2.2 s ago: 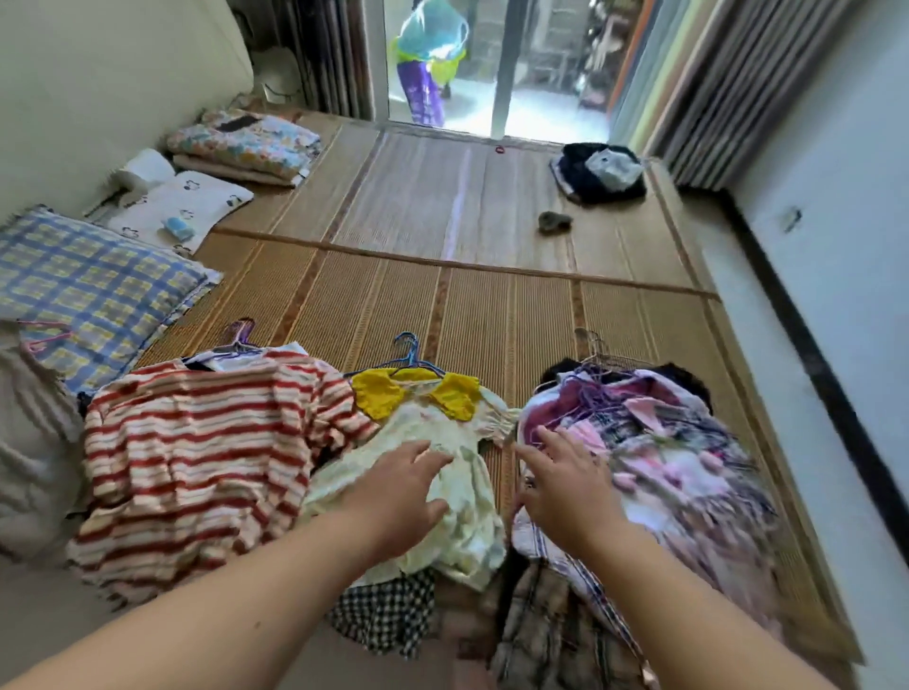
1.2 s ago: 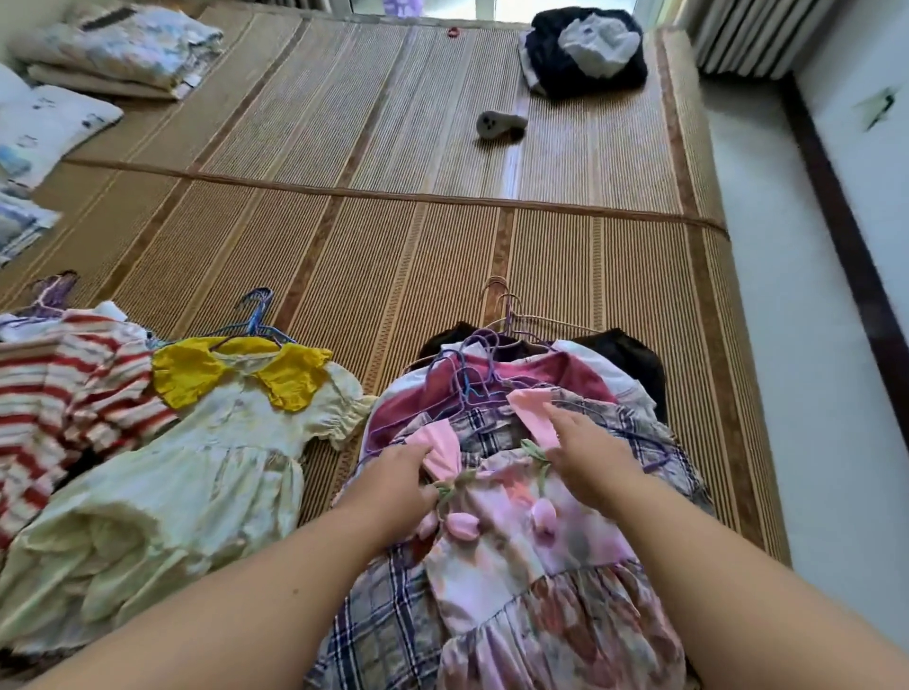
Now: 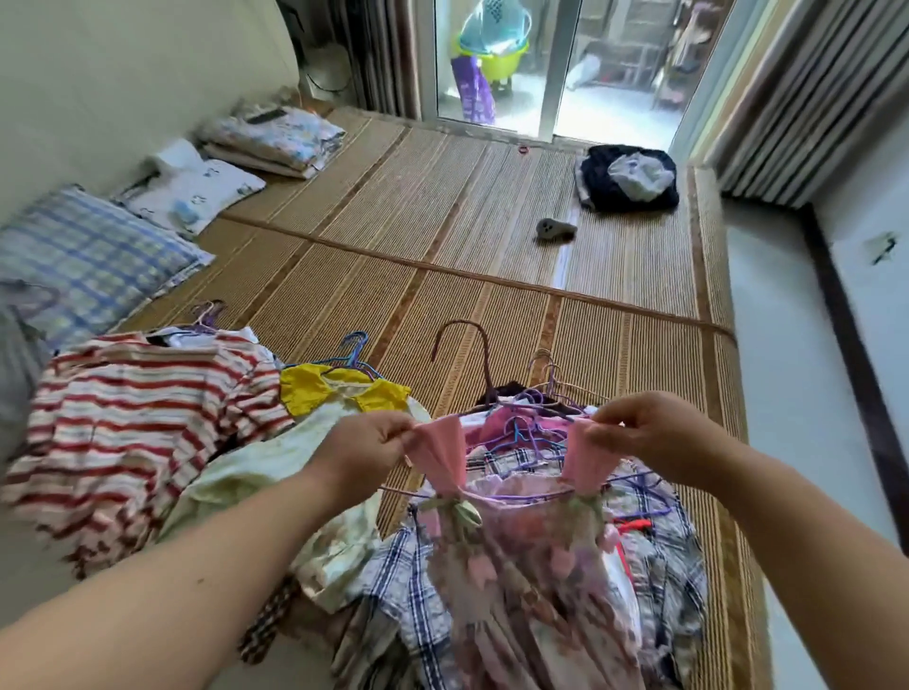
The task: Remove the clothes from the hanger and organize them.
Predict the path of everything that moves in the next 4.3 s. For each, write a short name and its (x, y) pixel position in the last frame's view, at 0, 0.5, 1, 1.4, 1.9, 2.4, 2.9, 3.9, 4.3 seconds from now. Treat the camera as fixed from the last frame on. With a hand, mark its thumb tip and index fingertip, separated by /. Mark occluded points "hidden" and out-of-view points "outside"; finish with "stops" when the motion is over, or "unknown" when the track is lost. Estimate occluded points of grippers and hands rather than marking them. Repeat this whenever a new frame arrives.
pink floral dress on hanger: (525, 583) outside outside (187, 500) (302, 451) (298, 490) stops
white red-trimmed camisole on hanger: (622, 569) (622, 569) (622, 569) (622, 569) (622, 569) (622, 569) (622, 569) (557, 621) (521, 590)
left hand: (418, 431)/(419, 451) outside outside (163, 348)/(153, 360) (284, 355)/(282, 364) (326, 417)/(333, 381) (413, 521)/(427, 471) (475, 516)/(471, 527) (359, 427)/(370, 442)
right hand: (580, 430)/(582, 441) (259, 374)/(269, 404) (68, 360)/(94, 387) (303, 386)/(303, 399) (381, 381)/(375, 383) (376, 412)/(375, 375) (485, 539)/(489, 490) (635, 482)/(629, 485) (623, 375)/(609, 375)

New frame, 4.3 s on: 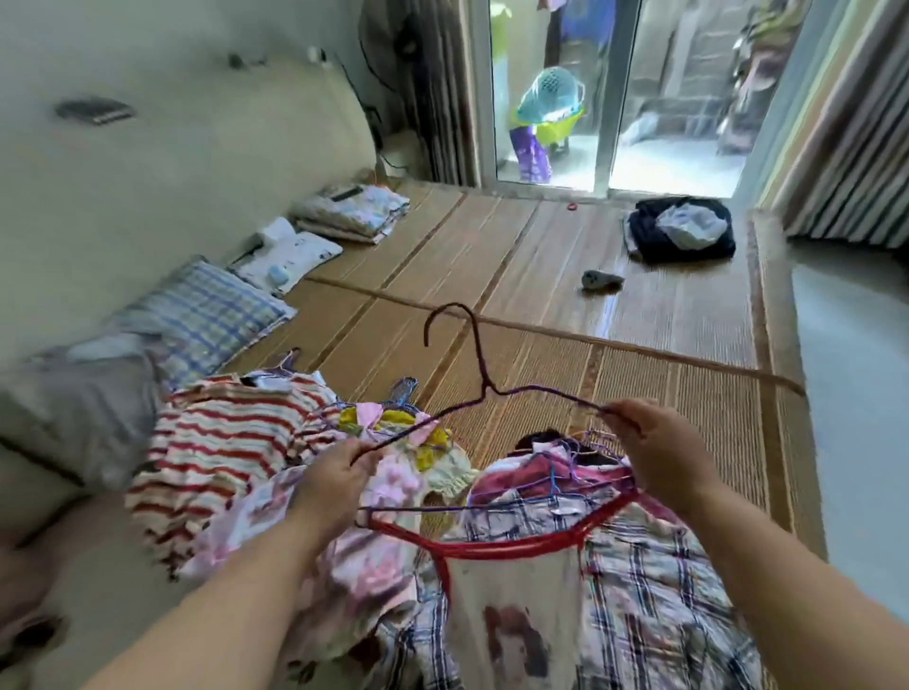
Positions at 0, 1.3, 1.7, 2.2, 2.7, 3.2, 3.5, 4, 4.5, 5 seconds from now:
white red-trimmed camisole on hanger: (514, 619) outside outside outside (37, 361) (24, 359) (24, 359) hidden hidden hidden
left hand: (373, 452)/(380, 465) outside outside outside (28, 341)/(34, 343) (70, 342)/(89, 334) (75, 371)/(108, 356) (17, 562)/(73, 540) (272, 590)/(318, 572) (492, 543)/(511, 512)
right hand: (604, 416)/(594, 416) outside outside (62, 303)/(70, 311) (103, 322)/(109, 326) (80, 333)/(106, 321) (69, 373)/(105, 353) outside/(54, 594) (281, 668)/(341, 635) (556, 594)/(574, 556)

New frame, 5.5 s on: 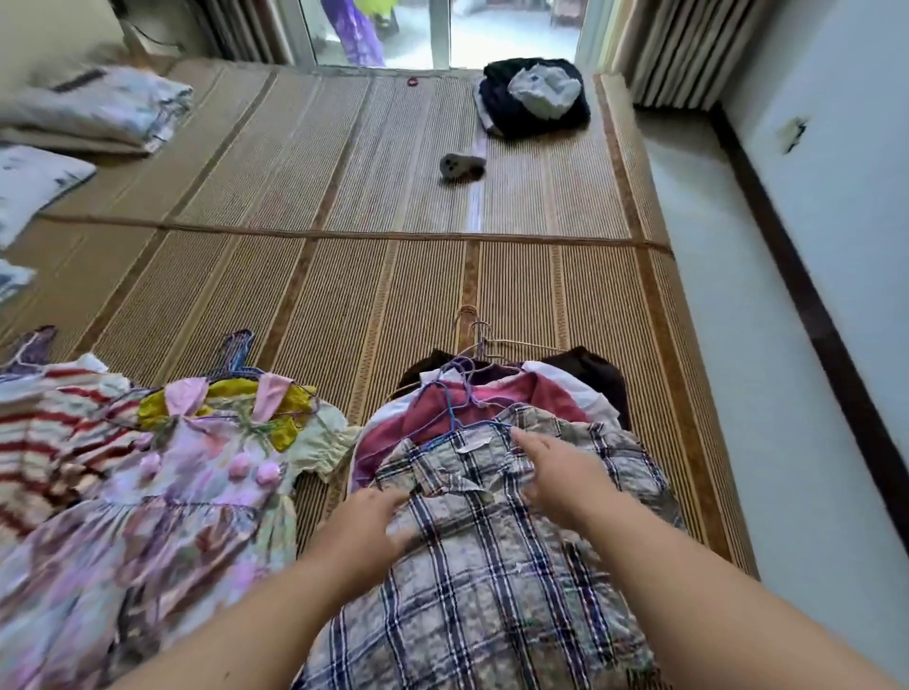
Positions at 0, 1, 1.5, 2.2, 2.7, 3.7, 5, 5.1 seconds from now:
plaid shirt on hanger: (490, 583) (518, 581) outside outside outside (640, 240) (609, 278) (609, 278)
left hand: (417, 523)/(409, 481) (408, 462)/(428, 457) outside outside outside (572, 231)/(566, 236) (585, 503)/(527, 489) (570, 524)/(513, 509)
right hand: (534, 479)/(510, 423) (644, 436)/(611, 416) unknown

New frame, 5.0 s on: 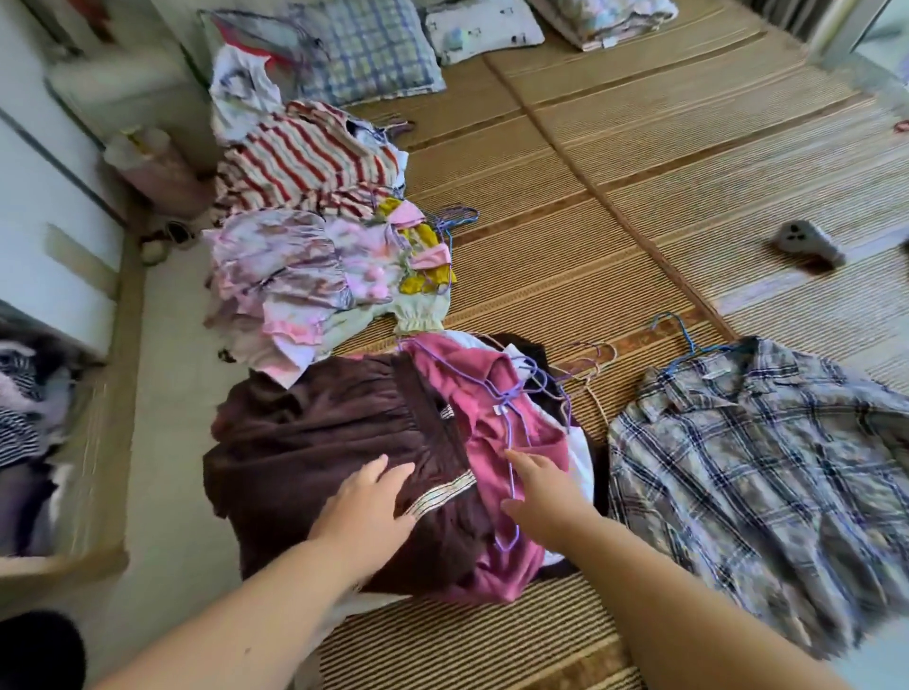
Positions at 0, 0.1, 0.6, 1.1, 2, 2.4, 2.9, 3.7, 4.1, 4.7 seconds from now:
brown striped shorts on hanger: (341, 455) (341, 455) (355, 469) (420, 487) outside outside outside outside stops
magenta collared shirt on hanger: (497, 441) (497, 441) (497, 441) (497, 441) (497, 441) (497, 441) (497, 441) (497, 441) (497, 441) (386, 465)
left hand: (414, 509)/(409, 455) (401, 509)/(398, 457) (401, 481)/(397, 434) (378, 325)/(373, 326) outside outside outside (875, 359)/(884, 296) (546, 462)/(541, 391) (458, 488)/(459, 433)
right hand: (506, 497)/(505, 447) (499, 494)/(503, 458) (515, 491)/(501, 474) (620, 431)/(597, 413) outside outside outside outside (613, 467)/(601, 400) (512, 432)/(521, 432)

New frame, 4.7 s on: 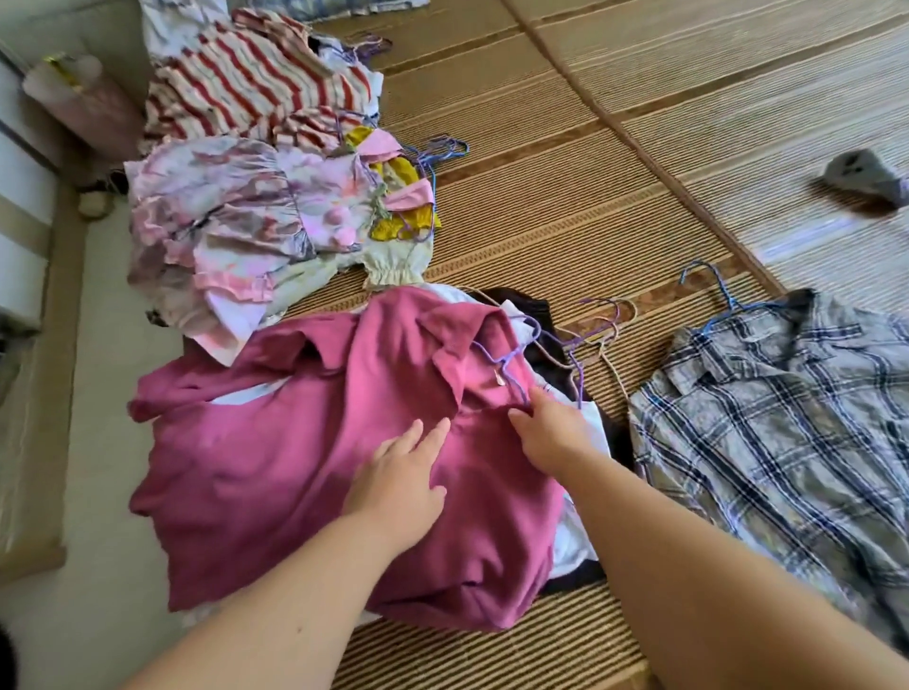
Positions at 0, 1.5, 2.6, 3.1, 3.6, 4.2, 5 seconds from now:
magenta collared shirt on hanger: (348, 455) hidden outside (827, 457) (873, 491) stops
white buttoned jacket on hanger: (575, 519) (575, 519) (575, 519) (575, 519) (575, 519) (575, 519) (388, 454)

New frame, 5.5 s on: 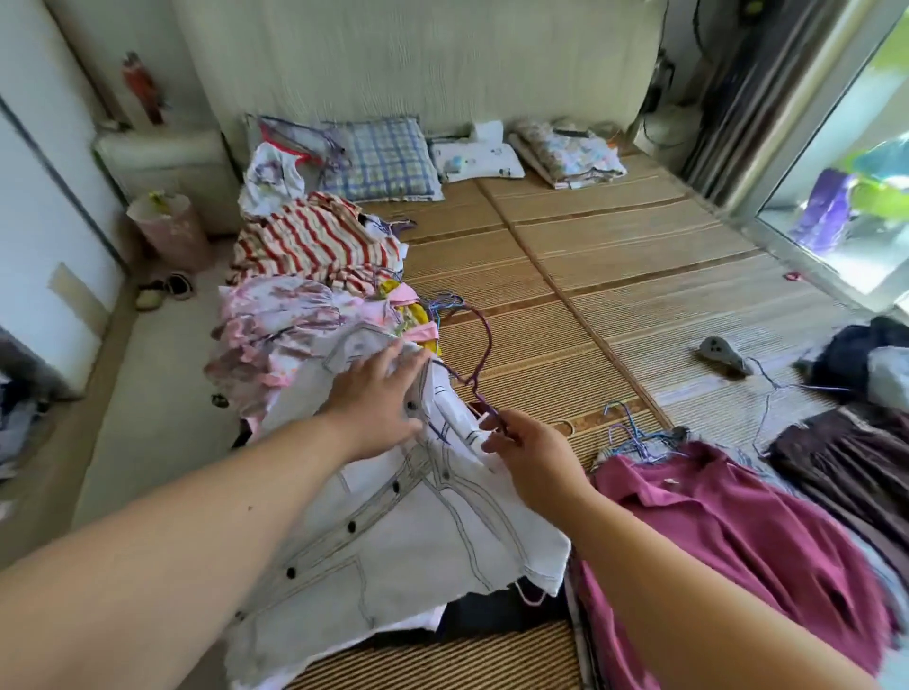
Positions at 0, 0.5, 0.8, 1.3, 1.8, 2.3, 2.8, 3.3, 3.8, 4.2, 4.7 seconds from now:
white buttoned jacket on hanger: (391, 519) (662, 609) hidden hidden outside (725, 570) (730, 590) stops
white tank top on hanger: hidden (343, 524) (343, 524) (343, 524) (343, 524) (343, 524) (343, 524) (343, 524) (343, 524) (381, 524) (407, 541)
left hand: (423, 418)/(425, 342) (560, 227)/(547, 232) unknown
right hand: (495, 435)/(480, 434) outside unknown

